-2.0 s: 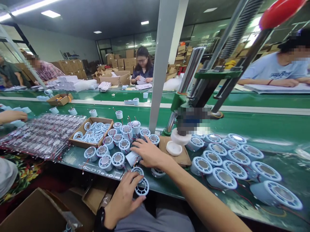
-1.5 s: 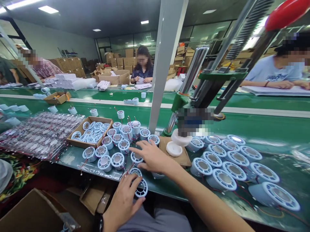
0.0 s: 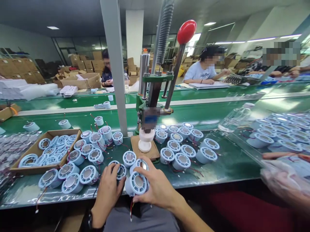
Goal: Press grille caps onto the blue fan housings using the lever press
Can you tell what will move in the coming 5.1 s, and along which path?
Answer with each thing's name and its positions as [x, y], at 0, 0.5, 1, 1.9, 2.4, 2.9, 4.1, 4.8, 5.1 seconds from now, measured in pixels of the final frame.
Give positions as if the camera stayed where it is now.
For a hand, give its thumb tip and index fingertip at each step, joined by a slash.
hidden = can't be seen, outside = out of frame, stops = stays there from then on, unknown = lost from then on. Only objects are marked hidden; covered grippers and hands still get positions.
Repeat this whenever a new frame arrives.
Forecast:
blue fan housing: [129, 159] [129, 159] [132, 162] [131, 173] [112, 175] [101, 178] [132, 166] [146, 164] [248, 140]
blue fan housing: [137, 184] [151, 189] hidden hidden hidden hidden hidden hidden hidden
blue fan housing: [140, 168] [152, 170] [236, 143] hidden hidden hidden hidden hidden hidden
blue fan housing: [89, 175] [89, 175] [89, 175] [89, 175] [93, 176] hidden [122, 182] [141, 185] hidden
blue grille cap: [120, 171] [112, 159] stops
left hand: [120, 175]/[121, 165] [121, 175]/[122, 160] [134, 165]/[130, 152] [132, 183]/[127, 163] [95, 183]/[90, 169] [85, 183]/[89, 165] [120, 187]/[121, 168] [116, 164]/[118, 157] [115, 164]/[116, 158]
right hand: [132, 205]/[132, 173] [146, 210]/[146, 178] [225, 139]/[238, 136] unknown

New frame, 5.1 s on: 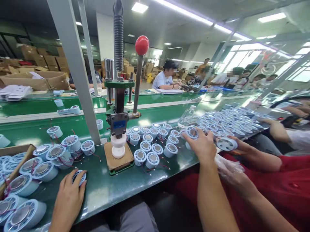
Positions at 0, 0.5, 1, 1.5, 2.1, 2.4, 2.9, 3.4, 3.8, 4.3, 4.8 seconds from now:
blue fan housing: [88, 148] [88, 148] [88, 148] [91, 156] [192, 162] [182, 151] hidden hidden hidden hidden hidden
blue fan housing: hidden hidden hidden hidden hidden hidden hidden hidden [124, 186] [110, 188] [108, 190]
blue grille cap: [80, 176] [79, 180] [79, 182] [78, 183] [79, 181] [80, 182] [80, 183] [92, 189] [91, 187] [109, 185] [108, 187]
left hand: [84, 180]/[85, 173] [80, 183]/[85, 174] [82, 186]/[82, 173] [80, 187]/[82, 175] [81, 184]/[83, 174] [82, 184]/[82, 175] [81, 186]/[82, 174] [93, 197]/[95, 178] [95, 195]/[95, 175] [109, 196]/[106, 168] [110, 196]/[103, 171]

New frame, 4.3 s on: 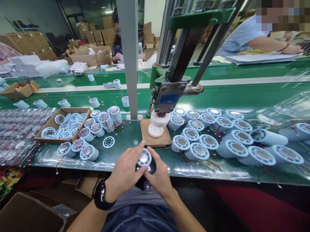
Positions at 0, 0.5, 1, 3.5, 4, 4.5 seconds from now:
blue fan housing: [144, 160] [142, 161] [144, 129] [225, 151] hidden hidden
blue grille cap: [144, 157] [142, 158] [144, 126] [227, 149] hidden hidden
blue grille cap: [109, 142] [109, 142] [109, 142] [123, 146] [122, 147] [119, 148]
left hand: [142, 165]/[143, 142] [143, 165]/[139, 143] [150, 136]/[147, 124] [125, 149]/[125, 142] [124, 151]/[127, 139] [126, 154]/[124, 139]

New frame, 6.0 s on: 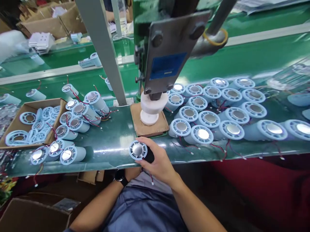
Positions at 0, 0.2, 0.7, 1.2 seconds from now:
blue grille cap: hidden hidden [117, 154] [117, 146]
left hand: [147, 158]/[144, 152] [140, 160]/[141, 158] [114, 147]/[119, 147] [118, 150]/[113, 133]

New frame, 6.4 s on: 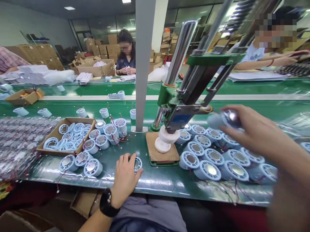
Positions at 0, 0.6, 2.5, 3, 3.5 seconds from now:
press lever with red knob: [235, 58] [235, 58] [236, 47] [237, 49] [239, 51]
blue fan housing: [224, 121] [150, 173] [168, 144] [164, 145] [168, 148]
blue grille cap: [137, 165] [127, 172] hidden hidden hidden
left hand: [137, 168]/[136, 155] [127, 175]/[124, 158] [173, 148]/[170, 134] [171, 154]/[164, 131] [77, 129]/[78, 129]
right hand: [215, 122]/[218, 115] [150, 181]/[149, 160] unknown

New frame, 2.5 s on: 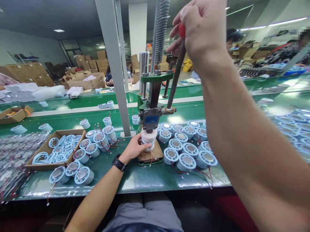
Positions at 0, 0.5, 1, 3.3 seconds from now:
left hand: [153, 146]/[152, 135] [153, 152]/[146, 132] [68, 141]/[69, 140] [125, 175]/[125, 160]

